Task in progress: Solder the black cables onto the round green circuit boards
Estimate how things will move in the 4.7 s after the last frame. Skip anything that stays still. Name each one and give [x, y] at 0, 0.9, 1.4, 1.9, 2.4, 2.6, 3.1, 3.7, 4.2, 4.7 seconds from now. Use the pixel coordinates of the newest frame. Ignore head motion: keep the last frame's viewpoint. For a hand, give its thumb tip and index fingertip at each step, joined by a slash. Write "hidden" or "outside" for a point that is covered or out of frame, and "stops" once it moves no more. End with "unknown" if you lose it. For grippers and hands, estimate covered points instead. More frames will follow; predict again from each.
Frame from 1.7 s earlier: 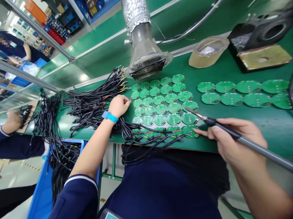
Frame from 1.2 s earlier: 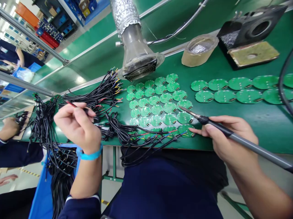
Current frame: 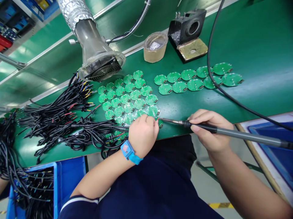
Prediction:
soldering iron: [217, 130] [220, 129] [217, 129] [222, 127] [218, 126] [222, 125] [219, 128] [217, 129] [225, 128] [235, 128]
left hand: [156, 121]/[152, 125] [157, 120]/[152, 124] [157, 121]/[152, 124] [156, 120]/[152, 124] [156, 120]/[152, 124] [157, 120]/[152, 124] [157, 121]/[154, 124] [158, 122]/[155, 124] [157, 122]/[154, 124] [163, 131]/[154, 117]
right hand: [189, 126]/[191, 124] [196, 124]/[195, 123] [189, 124]/[190, 123] [198, 123]/[199, 121] [191, 122]/[192, 120] [198, 121]/[200, 119] [196, 124]/[196, 122] [190, 125]/[191, 123] [199, 124]/[201, 123] [213, 123]/[216, 122]

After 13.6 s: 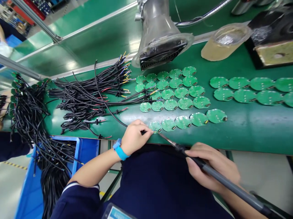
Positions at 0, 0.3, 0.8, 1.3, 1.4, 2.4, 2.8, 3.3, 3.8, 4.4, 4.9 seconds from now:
soldering iron: [211, 171] [206, 169] [202, 168] [209, 170] [207, 170] [195, 174] [194, 173] [198, 168] [219, 160] [236, 160] [239, 176]
black cable with yellow and blue wire tips: [105, 105] [106, 105] [107, 105] [106, 105] [106, 105] [107, 107] [108, 109] [108, 108] [109, 108] [112, 105] [112, 105]
black cable with yellow and blue wire tips: [105, 102] [105, 102] [105, 102] [105, 102] [105, 102] [105, 102] [105, 102] [105, 102] [105, 102] [109, 103] [113, 111]
left hand: [152, 132]/[154, 134] [153, 132]/[154, 134] [152, 131]/[153, 134] [153, 132]/[153, 134] [153, 132]/[153, 133] [153, 129]/[153, 133] [153, 129]/[153, 132] [153, 129]/[153, 132] [152, 128]/[152, 132] [159, 102]/[157, 104] [167, 129]/[164, 131]
right hand: [188, 154]/[186, 153] [184, 153]/[182, 152] [184, 153]/[181, 152] [188, 155]/[186, 152] [188, 155]/[186, 154] [175, 155]/[172, 153] [175, 154]/[173, 152] [176, 150]/[173, 147] [197, 147]/[197, 145] [203, 139]/[211, 138] [207, 156]/[212, 158]

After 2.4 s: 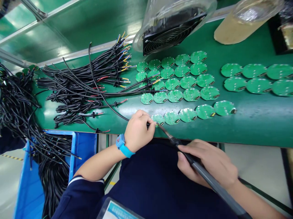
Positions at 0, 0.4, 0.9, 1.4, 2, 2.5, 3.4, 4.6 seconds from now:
soldering iron: [201, 171] [201, 170] [205, 165] [230, 156] [245, 155] [250, 173] [239, 171] [240, 169]
black cable with yellow and blue wire tips: [103, 95] [103, 95] [103, 95] [103, 95] [106, 94] [110, 103] stops
left hand: [154, 122]/[154, 126] [154, 122]/[154, 125] [154, 122]/[154, 126] [153, 121]/[153, 125] [162, 92]/[160, 95] [170, 122]/[166, 125] stops
right hand: [179, 151]/[177, 148] [179, 149]/[177, 147] [180, 145]/[178, 142] [202, 142]/[205, 140] [209, 133]/[220, 132] [213, 151]/[221, 154] [205, 148]/[210, 149] [205, 144]/[210, 147]

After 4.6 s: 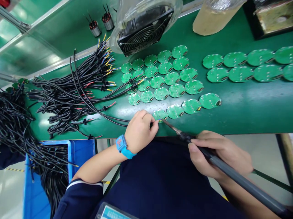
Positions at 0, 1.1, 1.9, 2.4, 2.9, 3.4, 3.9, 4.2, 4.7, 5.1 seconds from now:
soldering iron: [220, 163] [218, 156] [231, 151] [246, 150] [262, 163] [258, 165] [249, 166] [255, 162] [244, 166] [247, 156]
black cable with yellow and blue wire tips: [101, 100] [101, 100] [101, 100] [96, 100] [111, 106] stops
left hand: [157, 121]/[154, 124] [156, 120]/[154, 123] [156, 119]/[155, 124] [138, 83]/[138, 83] [174, 116]/[172, 118] [172, 115]/[172, 118] stops
right hand: [189, 141]/[192, 144] [187, 136]/[190, 137] [200, 137]/[204, 136] [213, 133]/[222, 133] [222, 143]/[232, 143] [214, 141]/[222, 142] [207, 141]/[214, 141] [213, 140]/[220, 140] [206, 139]/[211, 139] [208, 134]/[214, 134]

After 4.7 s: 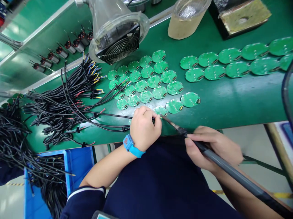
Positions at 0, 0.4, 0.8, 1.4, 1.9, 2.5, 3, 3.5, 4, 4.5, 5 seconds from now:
soldering iron: [217, 161] [218, 151] [217, 151] [228, 144] [231, 129] [261, 150] [254, 149] [250, 150] [251, 150] [251, 152] [249, 151]
black cable with yellow and blue wire tips: [90, 106] [90, 106] [90, 106] [90, 106] [84, 108] [115, 110] [116, 108] stops
left hand: [157, 116]/[157, 120] [156, 115]/[157, 120] [156, 115]/[157, 119] [156, 114]/[157, 119] [131, 89]/[129, 87] [167, 109]/[169, 106] [171, 111]/[171, 112] [171, 109]/[170, 113] [170, 109]/[170, 113] [171, 110]/[169, 115] [171, 109]/[169, 115]
right hand: [187, 138]/[189, 138] [187, 133]/[190, 133] [186, 133]/[189, 132] [198, 130]/[203, 129] [213, 123]/[219, 122] [223, 135]/[235, 134] [215, 134]/[223, 133] [211, 133]/[219, 132] [214, 134]/[222, 132] [210, 133]/[217, 132] [210, 131]/[215, 131]

